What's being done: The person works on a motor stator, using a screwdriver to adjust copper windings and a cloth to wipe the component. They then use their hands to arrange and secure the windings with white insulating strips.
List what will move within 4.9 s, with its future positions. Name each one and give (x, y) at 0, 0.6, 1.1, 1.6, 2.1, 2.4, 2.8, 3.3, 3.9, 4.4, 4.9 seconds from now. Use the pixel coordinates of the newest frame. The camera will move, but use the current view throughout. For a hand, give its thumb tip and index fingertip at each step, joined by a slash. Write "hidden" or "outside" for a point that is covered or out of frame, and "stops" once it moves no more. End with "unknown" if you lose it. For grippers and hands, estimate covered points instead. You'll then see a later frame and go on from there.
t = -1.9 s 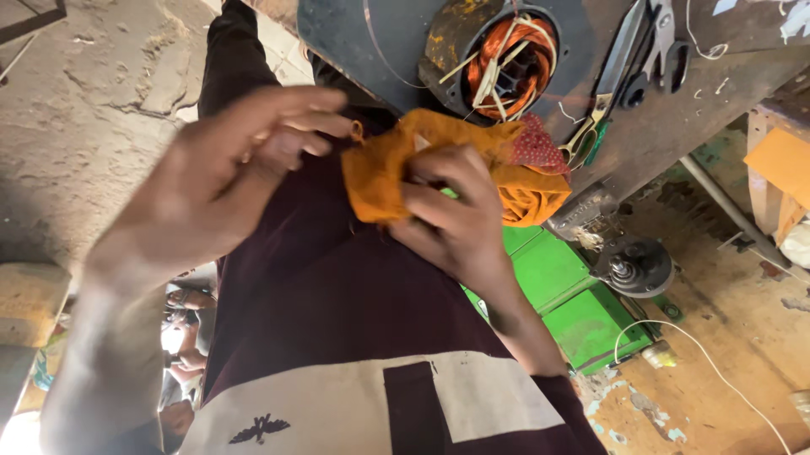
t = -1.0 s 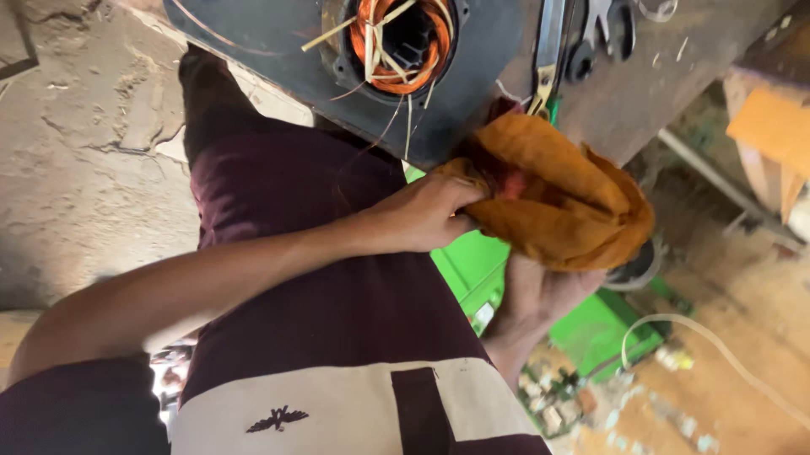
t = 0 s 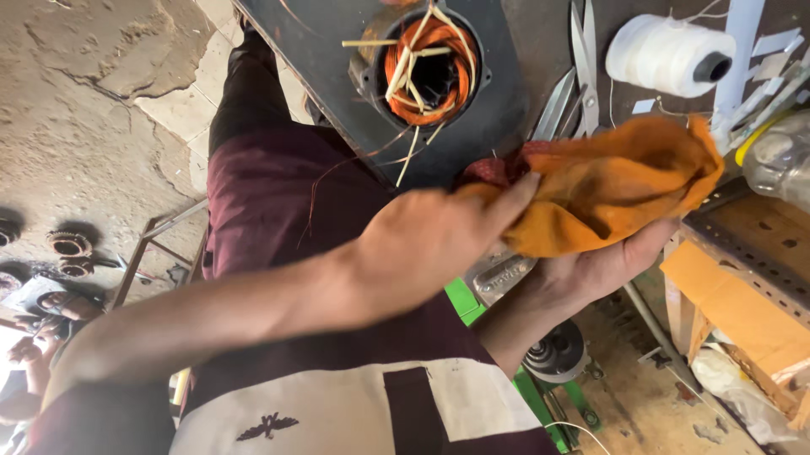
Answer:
orange cloth with red dotted part: (595, 187) (431, 45) (426, 44) (395, 37) (399, 36) (535, 80) (503, 58) (445, 47) (465, 95) stops
left hand: (478, 243)/(526, 200) (386, 48)/(379, 12) (378, 86)/(351, 53) (363, 78)/(343, 51) (345, 79)/(336, 49) (346, 101)/(332, 72) outside outside outside outside outside
right hand: (682, 211)/(689, 158) (425, 92)/(441, 69) (409, 86)/(426, 75) (394, 74)/(414, 72) (389, 85)/(403, 84) (552, 98)/(553, 56) (523, 37)/(510, 38) (439, 48)/(468, 51) (436, 3)/(448, 1) (433, 1)/(444, 4) (445, 1)/(453, 2)

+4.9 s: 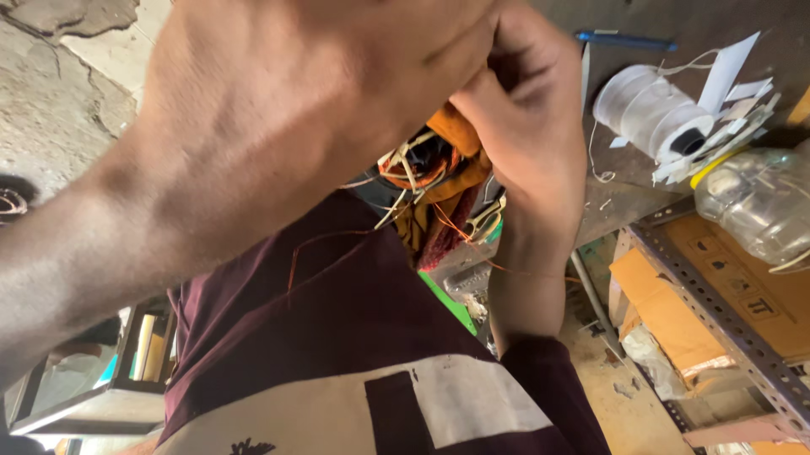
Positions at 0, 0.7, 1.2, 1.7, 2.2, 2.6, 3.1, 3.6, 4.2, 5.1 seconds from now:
orange cloth with red dotted part: (458, 158) (454, 153) (464, 85) (532, 111) (469, 69) (507, 88) (482, 84) (600, 164) (528, 206) (422, 178)
motor stator with copper windings: (410, 158) (410, 158) (410, 158) (427, 143) (416, 138) stops
left hand: (403, 48)/(413, 26) (376, 33)/(387, 18) (372, 83)/(358, 57) (435, 111)/(422, 93) (426, 123)/(408, 105) (433, 122)/(425, 107) (428, 121)/(420, 108) (372, 163)/(412, 124) (452, 247)/(461, 229) (222, 348)/(304, 324)
right hand: (445, 63)/(453, 65) (426, 69)/(438, 71) (487, 52)/(477, 30) (577, 75)/(573, 39) (461, 97)/(473, 89) (550, 42)/(557, 51) (464, 102)/(485, 47) (703, 168)/(734, 137) (560, 254)/(569, 222) (551, 278)/(571, 280)

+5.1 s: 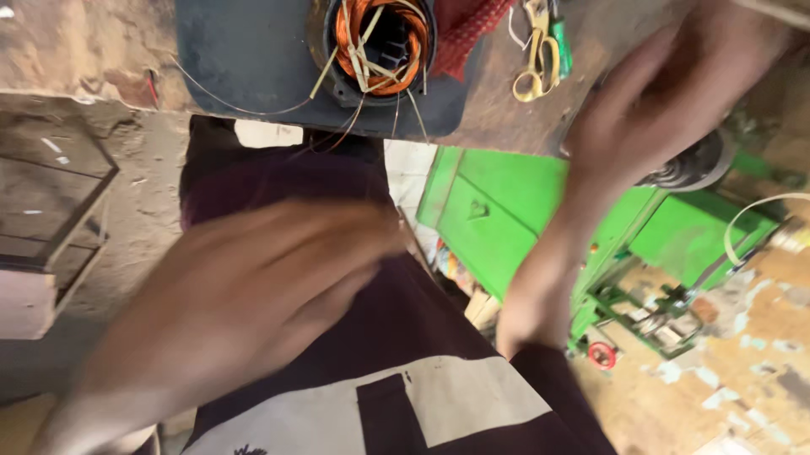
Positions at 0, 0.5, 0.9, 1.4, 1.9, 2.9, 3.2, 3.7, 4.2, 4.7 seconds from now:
motor stator with copper windings: (377, 43) (376, 41) (376, 49) (371, 55) (366, 64) stops
left hand: (346, 287)/(374, 236) (365, 125)/(384, 77) (359, 135)/(398, 88) (365, 141)/(397, 103) (362, 146)/(384, 117) (367, 160)/(394, 129) (359, 156)/(394, 126) (362, 162)/(398, 137) (353, 166)/(399, 142) (363, 167)/(395, 142)
right hand: (649, 44)/(678, 24) (395, 164)/(390, 156) (400, 181)/(401, 174) (398, 187)/(403, 183) (409, 182)/(413, 176) (407, 171)/(414, 161) (368, 203)/(379, 189) (405, 166)/(405, 166) (409, 192)/(407, 185) (384, 209)/(386, 204)

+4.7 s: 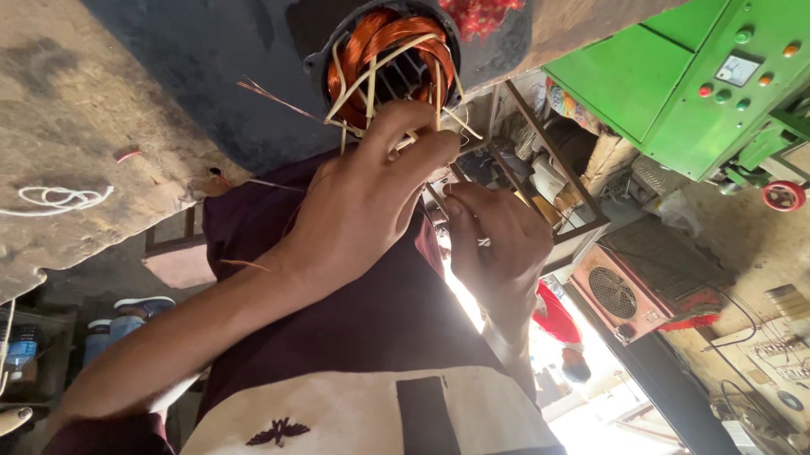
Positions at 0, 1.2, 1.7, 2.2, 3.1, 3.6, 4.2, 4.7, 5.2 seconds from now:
motor stator with copper windings: (390, 68) (389, 75) (391, 74) (390, 73) (389, 74) (389, 75) (391, 84) stops
gold-handled scissors: hidden hidden hidden hidden hidden hidden hidden outside (622, 79)
left hand: (422, 174)/(447, 147) (421, 162)/(439, 136) (421, 163)/(440, 140) (416, 160)/(436, 138) (422, 159)/(441, 130) (416, 166)/(437, 132) (438, 209)/(460, 168) (431, 182)/(407, 184) (485, 148)/(462, 139)
right hand: (458, 196)/(458, 194) (450, 157)/(459, 158) (430, 167)/(456, 163) (447, 158)/(462, 156) (449, 181)/(451, 181) (451, 169)/(453, 164) outside outside (631, 17)/(608, 5)

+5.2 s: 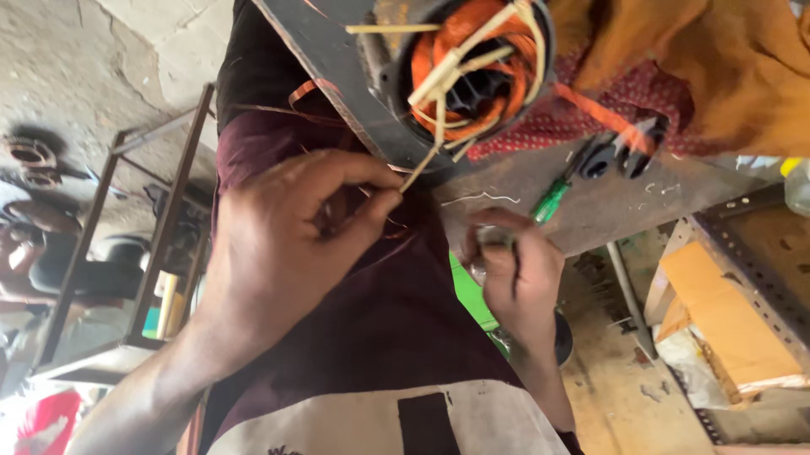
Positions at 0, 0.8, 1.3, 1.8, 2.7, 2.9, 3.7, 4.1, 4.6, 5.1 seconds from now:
motor stator with copper windings: (471, 66) (471, 66) (471, 66) (471, 66) (441, 73) (433, 77) (449, 78) (457, 71) stops
gold-handled scissors: (478, 259) (448, 221) (553, 181) (570, 194) stops
left hand: (385, 205)/(381, 178) (402, 226)/(405, 198) (237, 192)/(191, 170) (401, 167)/(464, 118) (386, 161)/(409, 135) (382, 162)/(398, 137) (392, 165)/(412, 134) (412, 165)/(428, 133) (426, 154)/(438, 124) (422, 165)/(435, 129)
right hand: (489, 235)/(481, 217) (438, 212)/(452, 196) (534, 184)/(541, 183) (490, 185)/(507, 175) (353, 195)/(376, 177) (354, 186)/(381, 175) (394, 177)/(424, 167) (420, 150)/(449, 136) (430, 153)/(457, 135) (441, 148)/(456, 137)

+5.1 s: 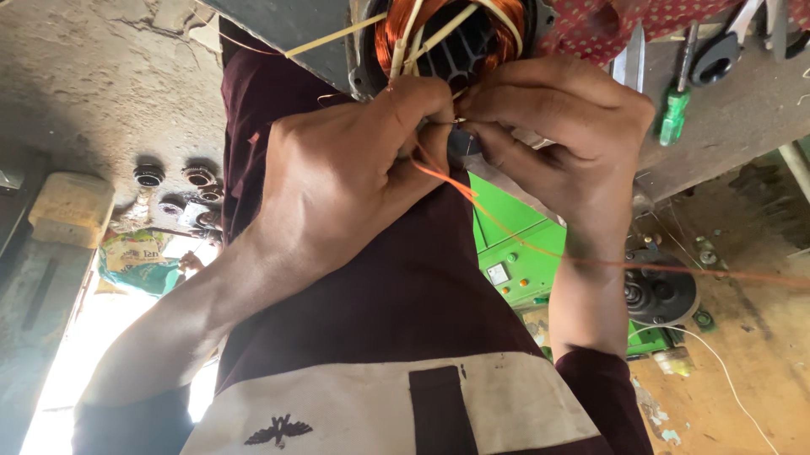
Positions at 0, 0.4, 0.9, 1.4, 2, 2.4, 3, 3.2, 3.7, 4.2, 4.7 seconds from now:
left hand: (445, 142)/(439, 107) (434, 128)/(436, 108) (422, 120)/(440, 69) (411, 116)/(448, 85) (460, 111)/(464, 80) (428, 118)/(434, 107) (312, 137)/(294, 88) (342, 136)/(339, 88) outside (206, 54)/outside (369, 179)/(421, 169)
right hand: (468, 116)/(476, 102) (461, 119)/(475, 101) (447, 128)/(467, 107) (461, 116)/(485, 98) (477, 115)/(503, 94) (482, 106)/(500, 90) (430, 167)/(437, 148) (388, 156)/(402, 130) (407, 161)/(436, 136) (485, 137)/(510, 112) (431, 171)/(443, 147)

